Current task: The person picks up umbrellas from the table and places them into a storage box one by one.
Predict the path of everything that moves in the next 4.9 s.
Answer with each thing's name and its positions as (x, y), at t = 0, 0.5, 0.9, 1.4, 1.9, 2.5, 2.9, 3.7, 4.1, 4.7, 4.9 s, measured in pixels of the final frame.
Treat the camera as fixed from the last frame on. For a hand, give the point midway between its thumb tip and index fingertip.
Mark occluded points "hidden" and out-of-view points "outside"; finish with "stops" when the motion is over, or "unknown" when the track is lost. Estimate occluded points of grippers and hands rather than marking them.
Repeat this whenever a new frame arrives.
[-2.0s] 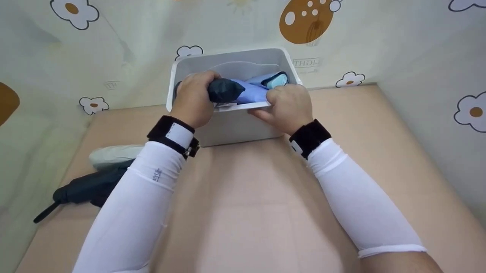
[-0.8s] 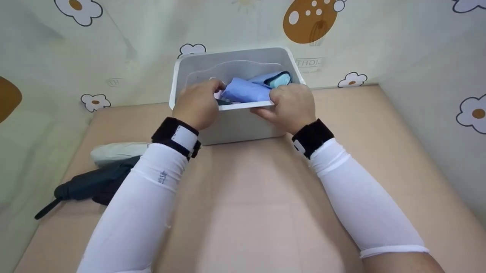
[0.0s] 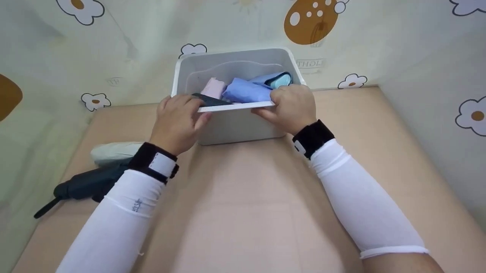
black folded umbrella: (100, 196) (100, 196) (100, 196) (147, 172) (142, 177) (139, 180) (145, 147) (223, 84) (228, 86) (229, 88) (231, 89)
left hand: (204, 110) (179, 125) (160, 152) (155, 163) (151, 167) (157, 175) (170, 146) (227, 94) stops

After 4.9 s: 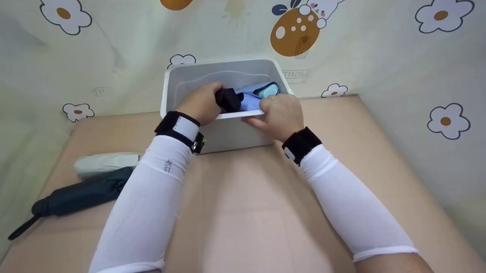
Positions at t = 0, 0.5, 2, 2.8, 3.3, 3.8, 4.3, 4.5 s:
black folded umbrella: (222, 99) (228, 107) (217, 105) stops
dark teal folded umbrella with wrist strap: (87, 193) (87, 193) (87, 193) (84, 193) (85, 193) (86, 195) (87, 195) (100, 174)
left hand: (219, 104) (224, 105) (194, 119) (107, 182) (109, 188) (112, 187) (109, 188) (113, 169)

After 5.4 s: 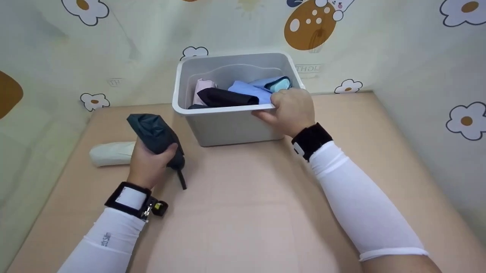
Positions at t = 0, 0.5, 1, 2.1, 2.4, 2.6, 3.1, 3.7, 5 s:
dark teal folded umbrella with wrist strap: (158, 142) (175, 143) (174, 138) (191, 60) (201, 70) (207, 78) (209, 79) stops
left hand: (162, 138) (177, 148) (170, 147) (187, 65) (192, 71) (197, 80) (200, 89) (212, 101) (214, 84)

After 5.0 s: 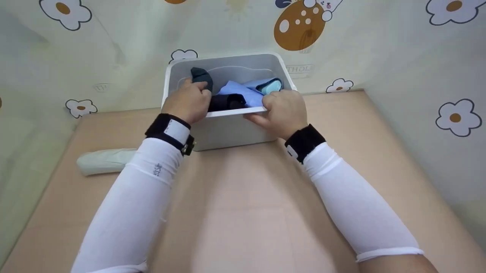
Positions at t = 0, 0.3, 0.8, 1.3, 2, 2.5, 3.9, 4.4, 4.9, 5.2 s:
left hand: (204, 88) (196, 92) (169, 99) (147, 117) (141, 155) (140, 160) (133, 161) stops

